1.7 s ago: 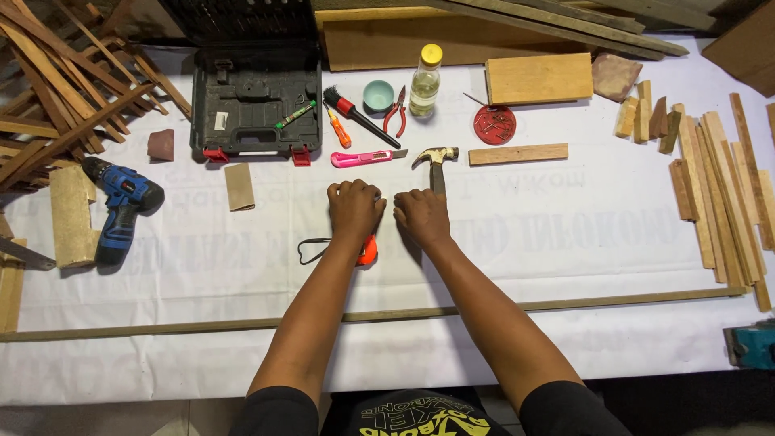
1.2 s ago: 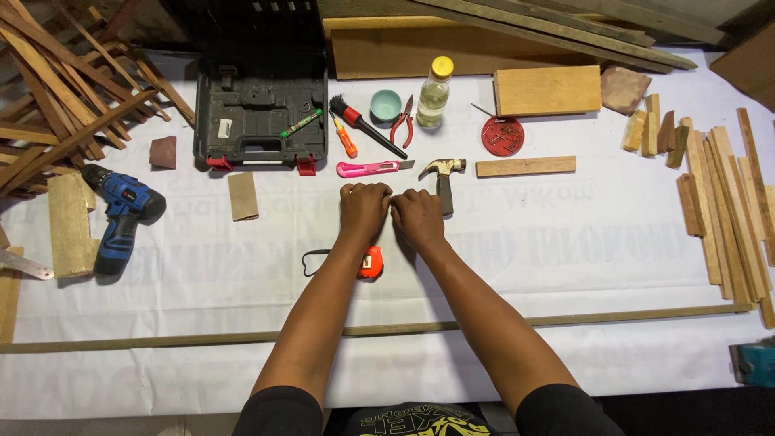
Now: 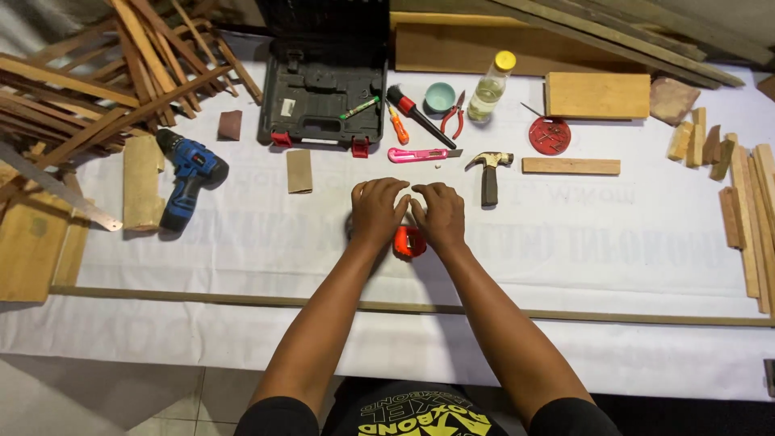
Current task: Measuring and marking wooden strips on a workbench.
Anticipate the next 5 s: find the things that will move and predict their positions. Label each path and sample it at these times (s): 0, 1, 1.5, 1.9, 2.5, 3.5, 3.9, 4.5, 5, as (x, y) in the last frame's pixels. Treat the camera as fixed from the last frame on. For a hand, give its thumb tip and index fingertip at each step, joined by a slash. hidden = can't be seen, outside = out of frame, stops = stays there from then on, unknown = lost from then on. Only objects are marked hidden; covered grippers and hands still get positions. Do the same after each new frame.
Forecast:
long steel ruler: (30, 171) (30, 171) (30, 171) (30, 171) outside outside outside (141, 182) (259, 239)
left hand: (408, 198)/(406, 183) (193, 213)/(184, 195) (105, 203)/(81, 184) (19, 176)/outside outside outside outside (123, 208)/(84, 200) (265, 270)/(258, 245)
right hand: (412, 202)/(415, 188) (203, 211)/(194, 196) (106, 198)/(90, 178) (34, 183)/(17, 165) (23, 179)/(15, 135) (2, 179)/outside (24, 189)/(5, 143) (171, 230)/(170, 196) (272, 270)/(278, 248)

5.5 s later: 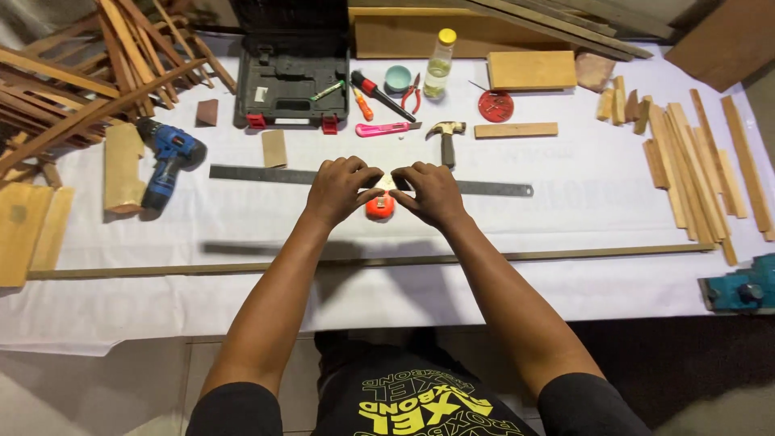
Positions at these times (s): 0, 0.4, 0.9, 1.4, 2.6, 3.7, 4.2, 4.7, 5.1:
long steel ruler: (373, 180) (474, 177) (535, 173) (609, 176) (607, 194) (594, 196) (593, 197) (591, 198) (604, 198)
left hand: (381, 194)/(378, 176) (466, 193)/(465, 174) (525, 189)/(532, 172) (625, 178)/(617, 161) (638, 245)/(638, 227) (637, 248)/(633, 229) (638, 249)/(634, 228) (638, 251)/(636, 230) (639, 217)/(632, 204)
right hand: (391, 193)/(395, 177) (488, 185)/(495, 163) (547, 181)/(567, 156) (635, 197)/(625, 187) (622, 217)/(610, 209) (620, 220)/(608, 216) (624, 221)/(612, 218) (625, 217)/(614, 218) (638, 193)/(636, 189)

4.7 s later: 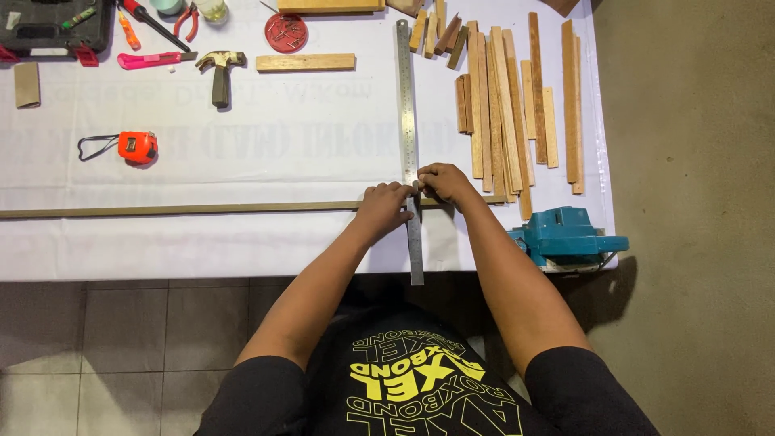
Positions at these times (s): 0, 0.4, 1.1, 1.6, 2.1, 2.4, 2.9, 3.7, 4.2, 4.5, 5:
small white chalk piece: (171, 70) (171, 70) (171, 70) hidden hidden hidden hidden (169, 86) (249, 114) (299, 127) (379, 136)
left hand: (410, 218)/(414, 194) (393, 180)/(389, 165) (209, 121)/(202, 109) (132, 90)/(121, 75) (134, 73)/(127, 57) (141, 78)/(135, 61) (146, 83)/(141, 69) (150, 84)/(155, 77) (241, 117)/(241, 114) (292, 129)/(293, 125) (372, 135)/(373, 133)
right hand: (421, 177)/(416, 177) (398, 151)/(403, 146) (210, 116)/(212, 106) (132, 90)/(133, 78) (135, 73)/(135, 60) (150, 81)/(145, 67) (158, 83)/(157, 74) (155, 86)/(156, 80) (239, 117)/(239, 109) (293, 129)/(294, 123) (375, 137)/(378, 131)

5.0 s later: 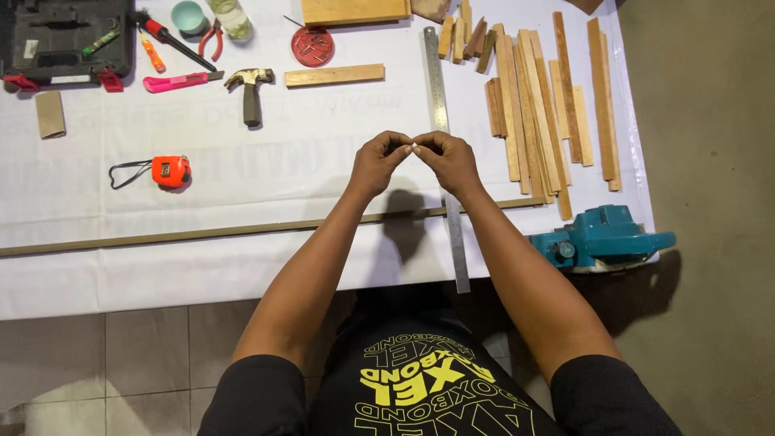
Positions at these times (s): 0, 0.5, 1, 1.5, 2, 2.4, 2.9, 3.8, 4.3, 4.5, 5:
long steel ruler: (447, 160) (447, 160) (439, 155) (439, 153) (439, 153) (439, 153) (435, 157) (383, 152) (357, 155) (355, 160) (354, 169)
small white chalk piece: (413, 147) (464, 185) (463, 203) (468, 208) (465, 206) (466, 201) (456, 179) (390, 173) (352, 182) stops
left hand: (410, 147)/(410, 145) (453, 195)/(450, 184) (454, 217)/(450, 201) (454, 216)/(451, 200) (452, 215)/(449, 199) (453, 212)/(450, 199) (446, 191)/(431, 166) (378, 191)/(376, 177) (345, 204)/(342, 191) stops
right hand: (415, 149)/(416, 143) (464, 188)/(462, 180) (462, 205)/(463, 197) (465, 208)/(466, 202) (463, 213)/(464, 208) (467, 202)/(466, 195) (455, 180)/(455, 179) (390, 170)/(391, 170) (355, 182)/(357, 181) stops

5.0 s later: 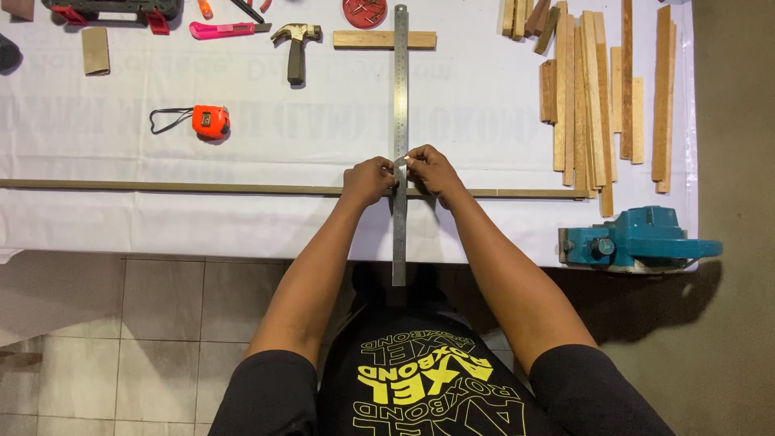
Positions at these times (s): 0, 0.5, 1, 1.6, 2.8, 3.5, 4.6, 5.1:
long steel ruler: (401, 145) (401, 146) (400, 147) (400, 145) (399, 145) (406, 146) (329, 142) (300, 142)
small white chalk piece: (407, 159) (407, 159) (411, 164) (409, 186) (410, 173) (414, 151) (334, 146) (307, 153)
left hand: (394, 182)/(390, 169) (396, 181)/(390, 169) (395, 182)/(387, 163) (397, 196)/(397, 170) (397, 197)/(395, 171) (402, 164)/(394, 149) (325, 161)/(323, 150) (299, 165)/(298, 154)
right hand: (407, 159)/(408, 160) (406, 159)/(408, 160) (412, 165)/(414, 163) (410, 189)/(415, 186) (411, 175)/(414, 171) (415, 152)/(418, 152) (334, 147)/(338, 148) (308, 152)/(310, 153)

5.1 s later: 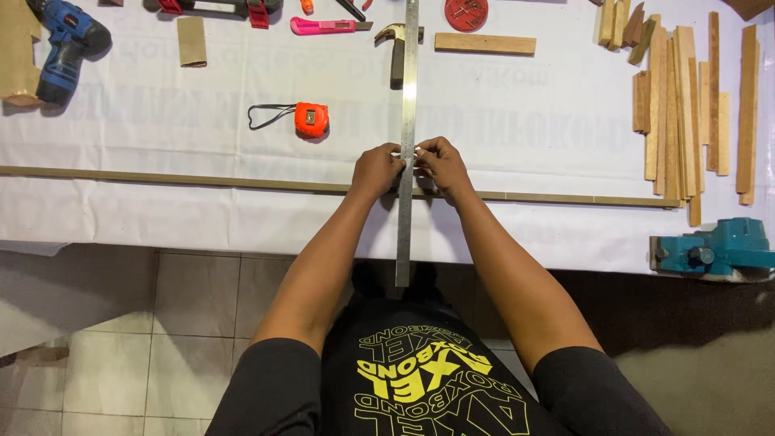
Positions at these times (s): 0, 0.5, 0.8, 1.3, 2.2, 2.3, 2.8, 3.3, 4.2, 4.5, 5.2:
long steel ruler: (408, 138) (407, 136) (406, 134) (407, 136) (404, 138) (404, 137) (404, 139) (404, 137) (370, 140) (350, 144) (356, 136)
small white chalk piece: (417, 150) (415, 148) (416, 148) (419, 168) (410, 187) (410, 185) (410, 190) (408, 160) (378, 158) (355, 165) (359, 142)
left hand: (403, 162)/(400, 150) (403, 161)/(397, 152) (403, 161)/(397, 152) (406, 193)/(407, 162) (402, 198)/(405, 163) (403, 198)/(405, 165) (403, 198)/(405, 164) (403, 177)/(402, 157) (367, 172)/(363, 142) (345, 179)/(344, 153) (344, 158)/(350, 145)
right hand: (419, 149)/(419, 150) (416, 149)/(417, 150) (416, 148)/(417, 150) (419, 170)/(421, 167) (412, 188)/(417, 184) (412, 188)/(417, 184) (414, 194)/(415, 189) (409, 160)/(411, 159) (378, 158)/(382, 158) (356, 164)/(359, 164) (357, 144)/(362, 142)

